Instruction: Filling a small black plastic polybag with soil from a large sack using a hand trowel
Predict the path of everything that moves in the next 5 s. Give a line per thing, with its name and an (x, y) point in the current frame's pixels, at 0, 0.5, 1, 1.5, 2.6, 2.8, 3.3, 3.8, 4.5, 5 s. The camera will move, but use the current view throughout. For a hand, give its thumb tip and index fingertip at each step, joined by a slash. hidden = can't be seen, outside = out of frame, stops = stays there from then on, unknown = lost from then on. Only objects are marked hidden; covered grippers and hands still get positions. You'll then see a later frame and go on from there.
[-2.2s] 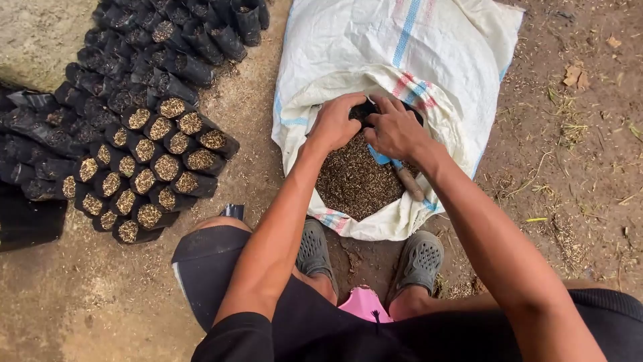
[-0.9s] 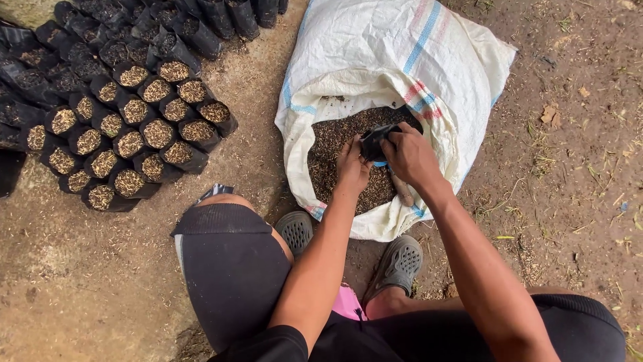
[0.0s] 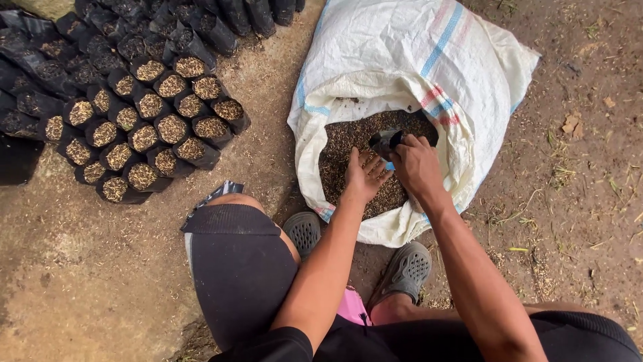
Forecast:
small black plastic polybag: (386, 143) (382, 148) (381, 151) (383, 151) (359, 153) (354, 148) (344, 150) (339, 152) (359, 147) (330, 142)
blue hand trowel: (392, 166) (392, 166) (392, 166) (392, 166) (402, 164) (404, 162) (445, 187) (379, 190) (427, 171) (361, 222)
left hand: (356, 148)/(368, 152) (368, 133)/(375, 138) (363, 140)/(371, 149) (366, 135)/(378, 146) (338, 150)/(346, 157) (332, 144)/(341, 153) (319, 146)/(327, 152) (315, 154)/(325, 162) (337, 141)/(347, 144) (306, 133)/(317, 137)
right hand: (391, 158)/(400, 161) (384, 165)/(386, 162) (371, 162)/(391, 179) (370, 163)/(384, 176) (402, 186)/(413, 186) (408, 186)/(411, 184) (444, 198)/(457, 204) (370, 198)/(369, 199) (410, 190)/(421, 183) (362, 233)/(358, 235)

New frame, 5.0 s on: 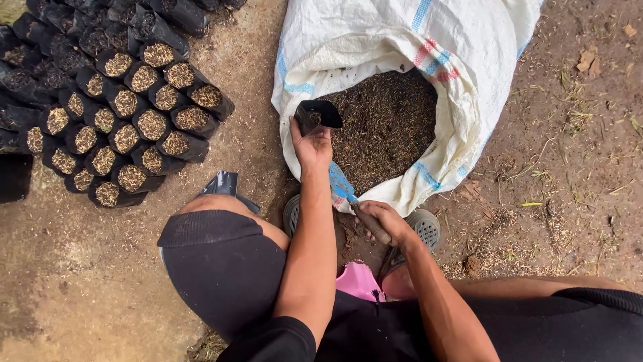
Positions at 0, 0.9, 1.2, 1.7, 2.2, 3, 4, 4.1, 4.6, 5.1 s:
small black plastic polybag: (316, 116) (312, 123) (327, 113) (325, 117) (323, 118) (329, 120) (338, 121) stops
blue hand trowel: (351, 199) (359, 149) (381, 150) (381, 151) (372, 173) (384, 161) (402, 140) (402, 141) (412, 157) (417, 142)
left hand: (289, 110)/(302, 112) (285, 118)/(297, 118) (306, 120)/(319, 125) (302, 125)/(322, 128) (299, 125)/(321, 129) (306, 125)/(327, 132) (312, 123)/(331, 130) (311, 123)/(332, 132) (313, 120)/(330, 129) (317, 121)/(330, 126)
right hand: (362, 207)/(357, 210) (366, 165)/(349, 160) (393, 166)/(380, 167) (385, 165)/(383, 168) (387, 191)/(389, 181) (406, 178)/(404, 174) (404, 163)/(410, 160) (397, 168)/(409, 164) (396, 175)/(409, 175) (401, 161)/(414, 155)

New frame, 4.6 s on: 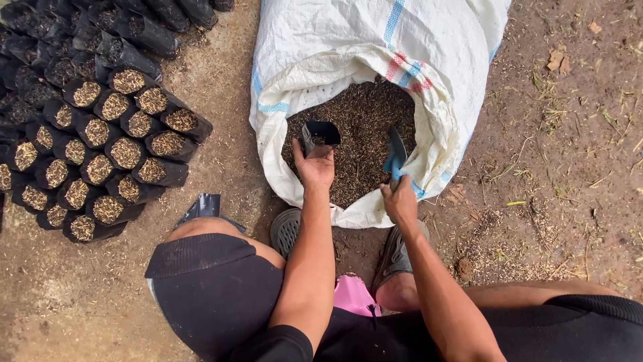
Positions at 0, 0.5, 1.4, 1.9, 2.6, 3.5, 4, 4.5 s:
small black plastic polybag: (320, 137) (323, 136) (326, 131) (325, 128) (350, 128) (353, 130) stops
blue hand trowel: (396, 166) (399, 151) (377, 150) (387, 154) (424, 143) (424, 137) (422, 132) (441, 139)
left hand: (293, 137)/(311, 145) (297, 137)/(311, 142) (298, 128)/(309, 130) (299, 126)/(305, 124) (328, 122)/(330, 115) (336, 123)/(337, 115) (334, 125)/(336, 118) (337, 132)/(347, 132)
right hand: (381, 185)/(394, 184) (385, 172)/(397, 164) (378, 163)/(382, 164) (391, 171)/(399, 166) (457, 157)/(451, 150) (452, 154)/(449, 146) (445, 154)/(444, 128) (454, 175)/(466, 151)

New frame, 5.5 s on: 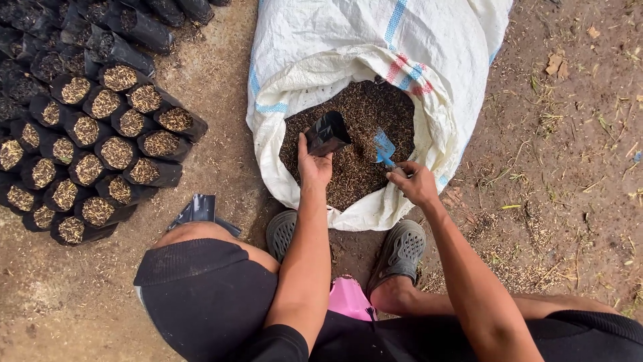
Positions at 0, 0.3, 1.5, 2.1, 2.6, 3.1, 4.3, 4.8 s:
small black plastic polybag: (328, 134) (338, 129) (358, 138) (347, 129) (365, 144) (368, 142) (362, 139) (364, 146)
blue hand trowel: (386, 158) (420, 154) (429, 154) (449, 131) (393, 140) stops
left hand: (300, 133)/(307, 129) (310, 126)/(316, 120) (334, 128)/(342, 119) (325, 130)/(338, 128) (354, 128)/(367, 142) (336, 128)/(364, 133) (335, 128)/(369, 137) (335, 134)/(362, 147)
right hand: (386, 177)/(393, 168) (436, 180)/(438, 167) (457, 175)/(453, 163) (458, 175)/(473, 157) (353, 178)/(389, 123) (352, 151)/(372, 130) (342, 161)/(367, 135) (345, 164)/(368, 131)

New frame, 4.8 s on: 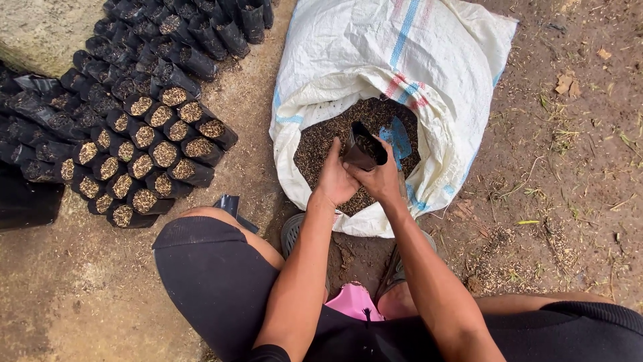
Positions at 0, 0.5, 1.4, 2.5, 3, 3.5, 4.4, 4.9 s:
small black plastic polybag: (365, 147) (366, 134) (366, 141) (366, 148) (368, 145) (352, 150) (334, 160) (327, 164)
blue hand trowel: (399, 155) (399, 155) (399, 155) (399, 155) (399, 155) (399, 155) (421, 140) (385, 175)
left hand: (339, 136)/(363, 147) (337, 143)/(350, 136) (329, 133)/(363, 139) (324, 139)/(359, 142) (333, 134)/(360, 149) (338, 135)/(342, 157) (313, 159)/(325, 161) (314, 169)/(328, 168)
right hand: (346, 161)/(369, 135) (343, 147)/(370, 134) (345, 157)/(371, 133) (340, 157)/(369, 136) (352, 157)/(376, 133) (350, 167)/(359, 167) (426, 171)/(441, 157) (384, 185)/(392, 185)

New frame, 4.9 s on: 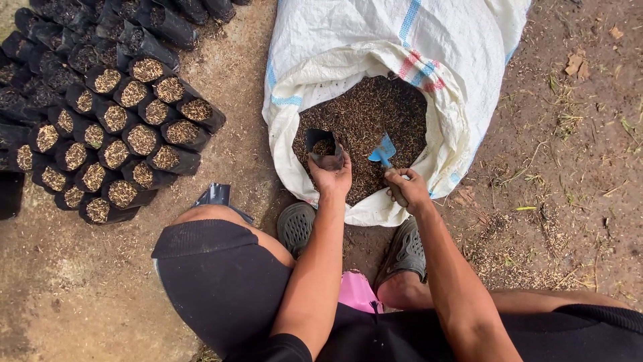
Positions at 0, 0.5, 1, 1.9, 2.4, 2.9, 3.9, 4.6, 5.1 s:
small black plastic polybag: (323, 149) (342, 139) (358, 132) (363, 136) (349, 126) (348, 114) (376, 131) (370, 134) (369, 143)
blue hand trowel: (386, 162) (410, 154) (435, 146) (429, 141) (435, 138) (395, 129) stops
left hand: (310, 155)/(324, 153) (321, 136)/(333, 137) (336, 124)/(342, 121) (339, 126)/(345, 121) (334, 120)/(347, 122) (328, 111)/(340, 118) (327, 124)/(356, 123) (353, 122)/(365, 133) (354, 125)/(369, 138)
right hand: (386, 174)/(393, 174) (422, 175)/(431, 171) (469, 159)/(472, 157) (455, 159)/(461, 151) (443, 168)/(454, 150) (355, 164)/(381, 133) (351, 139)/(374, 123) (344, 165)/(371, 116) (349, 168)/(374, 124)

